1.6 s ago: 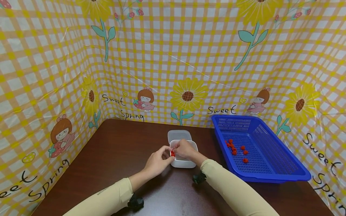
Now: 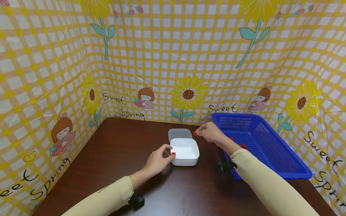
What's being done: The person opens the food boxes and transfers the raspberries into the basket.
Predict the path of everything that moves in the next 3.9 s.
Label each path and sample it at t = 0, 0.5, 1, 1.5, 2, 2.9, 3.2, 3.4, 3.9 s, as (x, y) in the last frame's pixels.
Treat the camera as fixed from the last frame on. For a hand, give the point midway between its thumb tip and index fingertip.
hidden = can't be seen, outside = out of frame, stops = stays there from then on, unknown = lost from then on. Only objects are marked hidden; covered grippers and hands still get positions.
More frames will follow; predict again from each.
red raspberry: (196, 133) (217, 129) (230, 133) (237, 139) hidden hidden hidden hidden hidden
right hand: (204, 132) (226, 128) (239, 132) (246, 139) (237, 136) (208, 133) (200, 136) (196, 139) (187, 149)

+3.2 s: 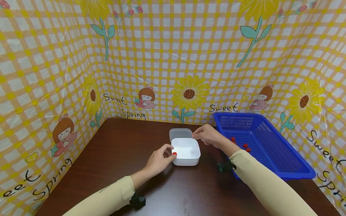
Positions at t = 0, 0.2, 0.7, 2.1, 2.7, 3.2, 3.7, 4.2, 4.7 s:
red raspberry: (175, 154) (175, 154) (175, 154) (174, 153) (174, 152) (175, 152) (176, 151) (180, 144) (196, 134)
right hand: (201, 136) (197, 139) (189, 149) (187, 155) (184, 152) (185, 152) (186, 150) (189, 144) (205, 133)

